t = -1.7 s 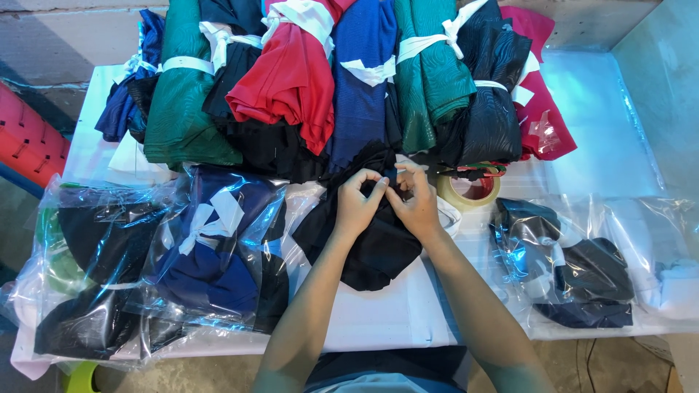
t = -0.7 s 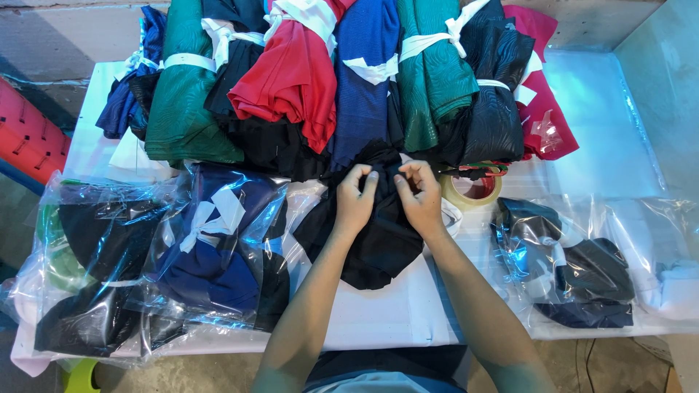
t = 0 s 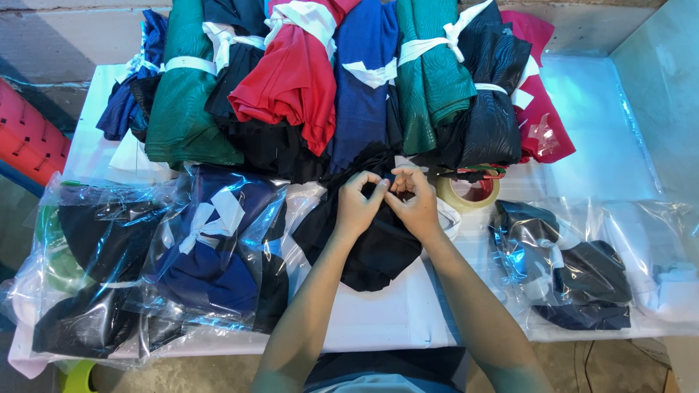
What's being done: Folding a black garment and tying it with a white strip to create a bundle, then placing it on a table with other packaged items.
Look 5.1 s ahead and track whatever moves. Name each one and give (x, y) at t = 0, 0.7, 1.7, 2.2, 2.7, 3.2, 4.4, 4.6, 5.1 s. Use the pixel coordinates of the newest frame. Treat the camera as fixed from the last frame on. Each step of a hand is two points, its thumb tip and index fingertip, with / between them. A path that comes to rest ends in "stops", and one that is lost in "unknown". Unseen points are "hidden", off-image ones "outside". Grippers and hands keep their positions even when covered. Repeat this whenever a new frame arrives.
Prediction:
left hand: (381, 178)/(384, 185) (383, 181)/(385, 184) (373, 174)/(376, 175) (370, 180)/(385, 185) (376, 175)/(383, 188) (370, 177)/(377, 184) (369, 180)/(376, 187) (373, 179)/(376, 186) (376, 174)/(359, 145)
right hand: (385, 188)/(394, 171) (382, 190)/(391, 170) (407, 180)/(406, 172) (395, 183)/(398, 172) (382, 190)/(393, 174) (399, 180)/(404, 171) (399, 183)/(410, 169) (409, 188)/(407, 174) (404, 180)/(407, 169)

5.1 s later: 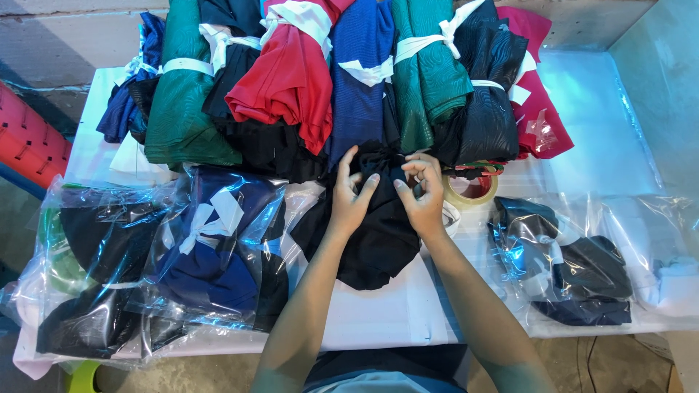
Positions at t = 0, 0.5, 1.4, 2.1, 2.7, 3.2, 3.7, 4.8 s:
black garment: (370, 230) (365, 237) (349, 214) (369, 236) (401, 160) (380, 215) (363, 212) (368, 226)
left hand: (374, 173)/(357, 144) (363, 170)/(360, 152) (425, 253)/(404, 216) (377, 213)/(381, 198) (339, 155)/(341, 163) (338, 183)/(336, 177) (336, 173)/(337, 160) (351, 186)/(363, 188)
right hand: (402, 178)/(405, 167) (364, 224)/(377, 195) (423, 173)/(422, 186) (404, 196)/(398, 191) (468, 136)/(462, 136) (425, 174)/(418, 165) (367, 226)/(379, 208) (392, 224)/(395, 230)

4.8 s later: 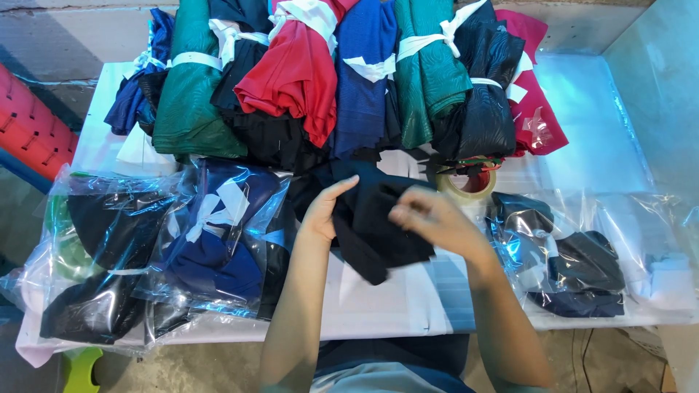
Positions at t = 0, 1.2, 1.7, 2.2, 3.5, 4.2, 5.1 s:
black garment: (370, 216) (386, 189) (392, 182) (384, 185) (360, 219) (363, 223) (371, 229)
left hand: (354, 178)/(365, 181) (343, 150)/(329, 163) (360, 176)/(343, 129) (334, 170)/(323, 170) (326, 194)/(338, 195) (341, 183)/(347, 172) (361, 247)/(340, 227)
right hand: (395, 212)/(397, 218) (426, 152)/(471, 130) (451, 144)/(443, 134) (430, 180)/(432, 180) (378, 253)/(368, 250) (373, 196)/(373, 185) (384, 215)/(386, 206)

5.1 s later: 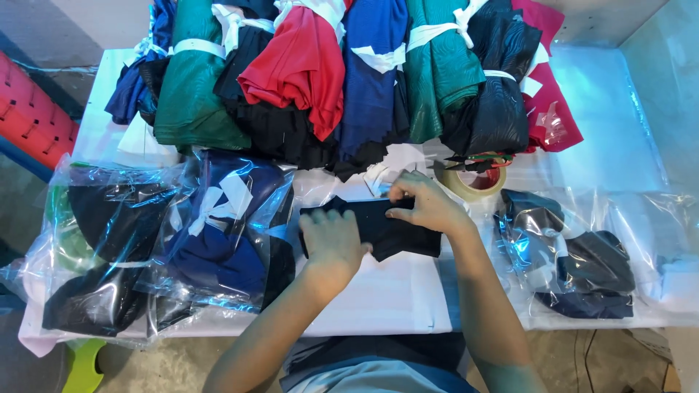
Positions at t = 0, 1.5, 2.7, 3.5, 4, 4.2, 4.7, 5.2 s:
black garment: (377, 227) (380, 175) (370, 198) (379, 189) (390, 202) (386, 199) (369, 200) (368, 206)
left hand: (366, 246)/(345, 225) (382, 179)/(360, 145) (362, 190)/(357, 170) (360, 166)/(359, 152) (387, 193)/(387, 175) (387, 184)/(377, 169) (374, 184)/(361, 153) (363, 172)/(371, 148)
right hand: (390, 213)/(393, 204) (369, 195)/(390, 161) (389, 203)/(377, 210) (390, 183)/(385, 191) (399, 175)/(401, 181) (397, 175)/(406, 180) (380, 193)/(385, 192) (379, 197)/(377, 213)

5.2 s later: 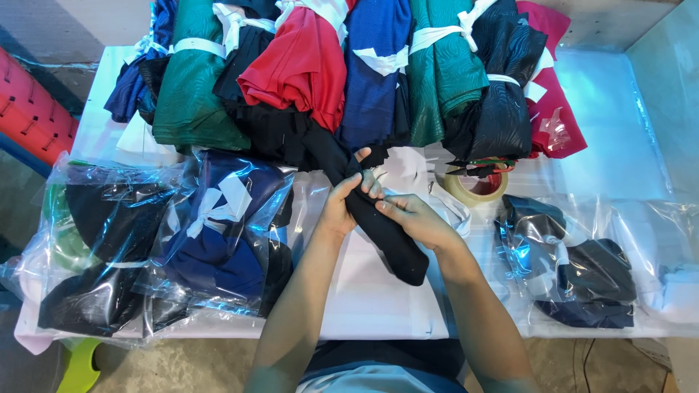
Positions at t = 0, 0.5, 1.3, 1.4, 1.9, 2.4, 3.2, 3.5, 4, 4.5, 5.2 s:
black garment: (366, 210) (368, 201) (372, 231) (372, 231) (373, 205) (342, 180) (366, 200) (367, 198) (369, 196) (369, 202) (346, 188)
white fabric strip: (455, 214) (455, 214) hidden hidden hidden (381, 187) (411, 185) (416, 183) (445, 177) (411, 165) (389, 162)
left hand: (362, 175)/(370, 151) (375, 175)/(364, 157) (390, 226)/(402, 197) (395, 220)/(403, 192) (388, 194)/(389, 188) (334, 165)/(338, 154) (367, 187)/(373, 172) (366, 182)/(372, 169) (366, 178)/(371, 163) (370, 187)/(377, 174) (346, 173)/(366, 168)
right hand: (378, 200)/(375, 217) (382, 186)/(374, 194) (401, 188)/(396, 182) (393, 190)/(394, 188) (402, 176)/(407, 169) (393, 196)/(393, 193) (427, 174)/(437, 149) (428, 174)/(441, 148) (451, 187)/(460, 135) (425, 157)/(427, 120) (413, 172)/(405, 180)

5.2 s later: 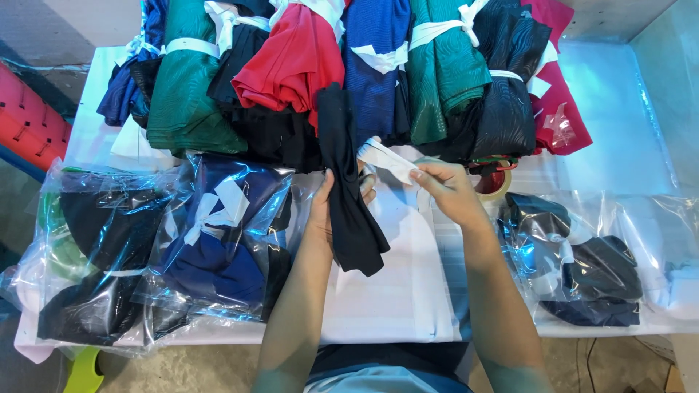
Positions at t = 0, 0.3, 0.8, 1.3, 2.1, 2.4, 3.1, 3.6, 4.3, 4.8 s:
black garment: (346, 188) (356, 186) (374, 192) (380, 195) (371, 235) (372, 222) (375, 205) (374, 196) (384, 196) (386, 173)
white fabric strip: (390, 163) (405, 177) (436, 185) (431, 155) (351, 202) (349, 153) (354, 189) (351, 183) (351, 188) (351, 192)
left hand: (346, 172)/(366, 167) (351, 164)/(361, 156) (379, 174)/(381, 168) (387, 179)/(387, 171) (385, 187)/(387, 171) (386, 186)/(386, 168) (384, 182)/(371, 178) (372, 173)/(369, 167) (374, 174)/(370, 170) (376, 184)/(376, 170)
right hand: (414, 171)/(406, 179) (419, 179)/(406, 182) (440, 161)/(430, 142) (450, 139)/(433, 124) (384, 175)/(355, 171) (374, 153)/(347, 141) (389, 194)/(387, 189) (385, 193)/(383, 190) (396, 183)/(394, 166) (399, 181)/(405, 174)

